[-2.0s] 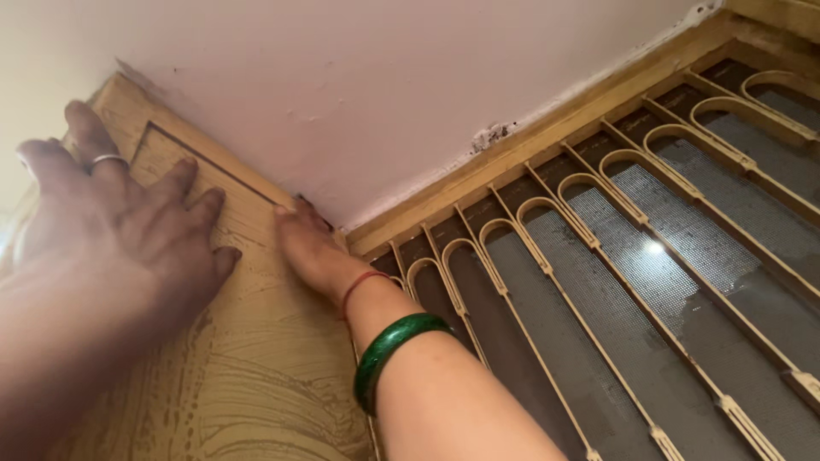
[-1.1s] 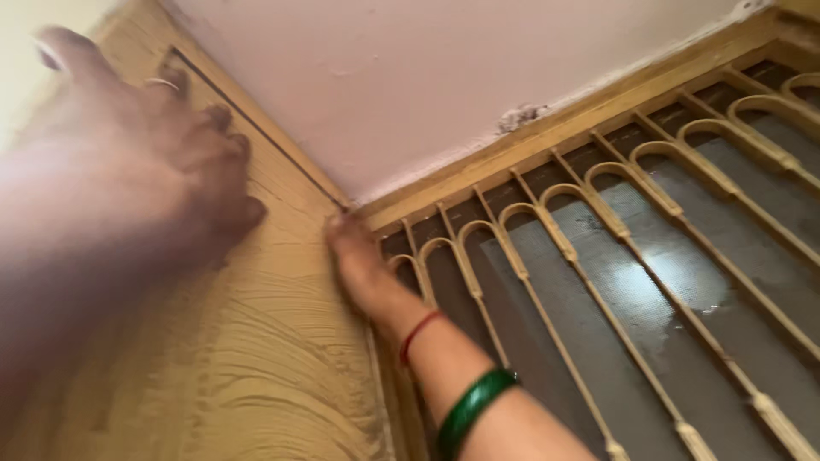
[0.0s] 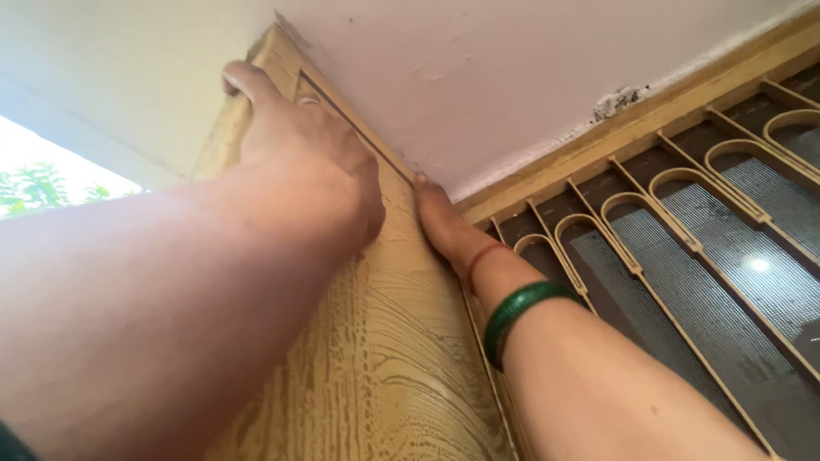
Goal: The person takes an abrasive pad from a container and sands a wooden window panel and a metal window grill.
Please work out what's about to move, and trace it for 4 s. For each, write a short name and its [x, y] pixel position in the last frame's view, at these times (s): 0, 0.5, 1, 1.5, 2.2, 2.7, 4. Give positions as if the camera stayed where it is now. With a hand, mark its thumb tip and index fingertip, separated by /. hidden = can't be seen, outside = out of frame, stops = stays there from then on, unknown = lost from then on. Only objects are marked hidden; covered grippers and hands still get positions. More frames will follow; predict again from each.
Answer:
grey abrasive pad: hidden [433, 270] [441, 311] [452, 370] [399, 351] outside outside
left hand: [344, 211]/[317, 188] [310, 222]/[276, 224] [316, 289]/[306, 241] [334, 303]/[281, 301] [229, 376]/[272, 301] [112, 294]/[135, 165] outside
right hand: [415, 169]/[399, 179] [413, 294]/[440, 275] [408, 254]/[433, 237] [400, 442]/[439, 359] [325, 416]/[371, 317] outside/[389, 446] outside

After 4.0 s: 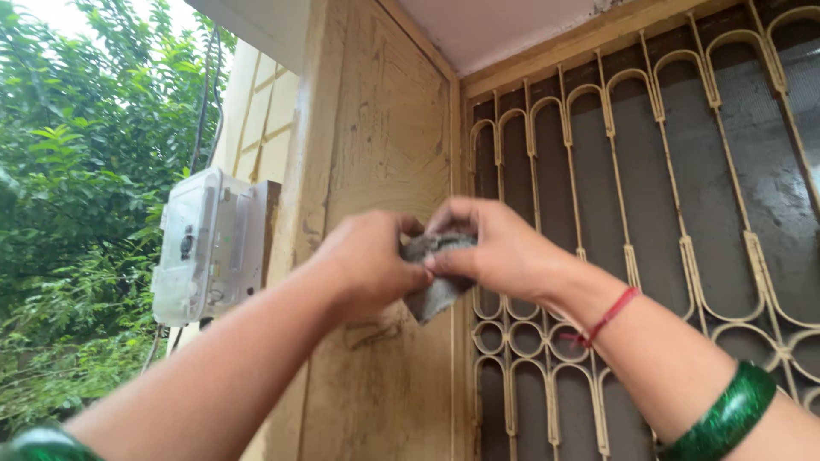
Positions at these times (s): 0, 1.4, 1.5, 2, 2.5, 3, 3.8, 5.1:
grey abrasive pad: [438, 271] [449, 226] [455, 227] [430, 224] [405, 215] [377, 205] [432, 137] [324, 56]
left hand: [426, 279]/[419, 244] [374, 168]/[344, 111] [391, 171]/[375, 111] [401, 185]/[389, 159] [409, 182]/[391, 137] [419, 152]/[406, 112] [410, 108]/[388, 75] outside/[289, 22]
right hand: [432, 264]/[428, 247] [416, 247]/[433, 214] [424, 236]/[441, 210] [403, 243]/[417, 204] [379, 262]/[380, 215] [371, 253]/[363, 216] [405, 146]/[424, 121] [289, 100]/[299, 73]

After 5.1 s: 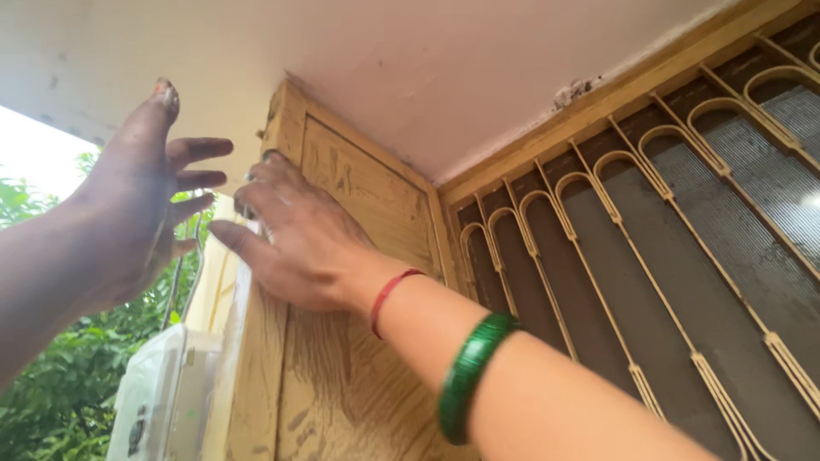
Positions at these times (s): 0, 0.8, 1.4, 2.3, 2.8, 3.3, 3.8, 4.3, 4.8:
grey abrasive pad: [263, 173] [239, 270] [272, 255] [371, 227] [403, 218] [430, 311] [437, 292] [420, 221] [423, 250]
left hand: [157, 95]/[226, 145] [187, 132]/[229, 184] [236, 124]/[258, 165] [306, 213]/[298, 144] [340, 251]/[327, 203] [362, 259]/[351, 212] [383, 250]/[363, 230] [380, 250]/[373, 230] [376, 257]/[370, 243]
right hand: [214, 229]/[236, 196] [214, 384]/[212, 326] [255, 298]/[257, 231] [337, 194]/[345, 171] [387, 221]/[402, 204] [419, 324]/[441, 294] [425, 302]/[448, 277] [404, 220]/[419, 207] [410, 259]/[429, 240]

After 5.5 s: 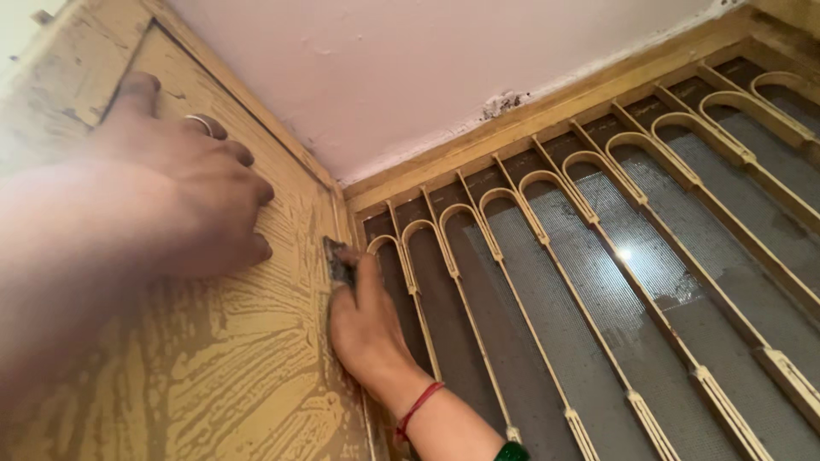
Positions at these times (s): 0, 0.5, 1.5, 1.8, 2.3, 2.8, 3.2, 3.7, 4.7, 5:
grey abrasive pad: [338, 264] [269, 109] [269, 106] [249, 71] [364, 304] [342, 272] [337, 346] outside outside outside
left hand: [260, 246]/[248, 201] [269, 226]/[243, 195] [219, 202]/[222, 169] [226, 195]/[226, 136] [283, 251]/[281, 230] [328, 399]/[323, 316] [328, 423]/[328, 338] outside outside outside
right hand: [345, 289]/[348, 259] [286, 123]/[282, 107] [265, 110]/[266, 96] [229, 103]/[238, 70] [369, 309]/[372, 316] [342, 304]/[341, 269] [318, 395]/[335, 348] outside outside outside

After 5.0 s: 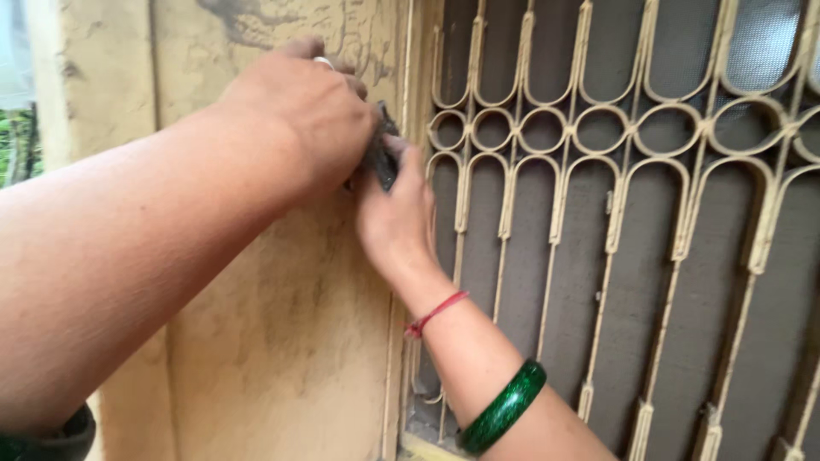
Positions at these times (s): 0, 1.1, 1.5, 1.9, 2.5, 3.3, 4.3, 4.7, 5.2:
grey abrasive pad: [383, 150] [346, 105] [346, 138] [346, 167] [359, 107] [376, 33] outside [290, 56] [164, 203]
left hand: [342, 155]/[353, 132] [272, 124]/[282, 111] [257, 132]/[305, 88] [266, 134]/[304, 92] [292, 153]/[284, 116] [303, 134]/[286, 70] [309, 77]/[281, 39] [293, 32]/outside outside
right hand: [364, 160]/[387, 142] [318, 174]/[340, 87] [219, 263]/[247, 145] [302, 233]/[345, 146] [206, 277]/[213, 159] [340, 75]/[376, 11] [318, 12]/outside [164, 242]/[174, 114] [105, 321]/[103, 173]

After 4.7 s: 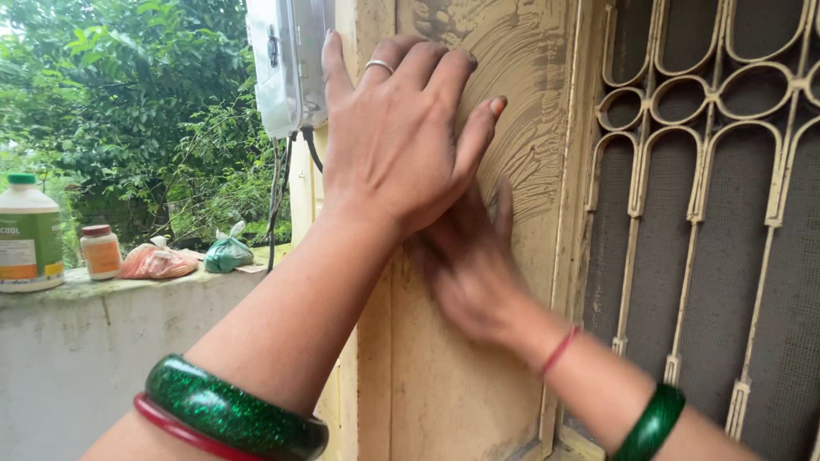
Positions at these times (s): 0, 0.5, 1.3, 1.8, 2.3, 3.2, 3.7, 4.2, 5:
grey abrasive pad: [473, 110] [414, 215] [343, 60] [325, 73] [303, 89] outside outside outside outside
left hand: [490, 103]/[459, 70] [327, 64]/[307, 21] [242, 1]/[360, 71] outside/[334, 75] outside outside outside outside outside
right hand: [406, 240]/[412, 162] [385, 284]/[388, 200] [352, 139]/[323, 50] [344, 173]/[303, 123] [303, 135]/[268, 94] outside outside outside outside

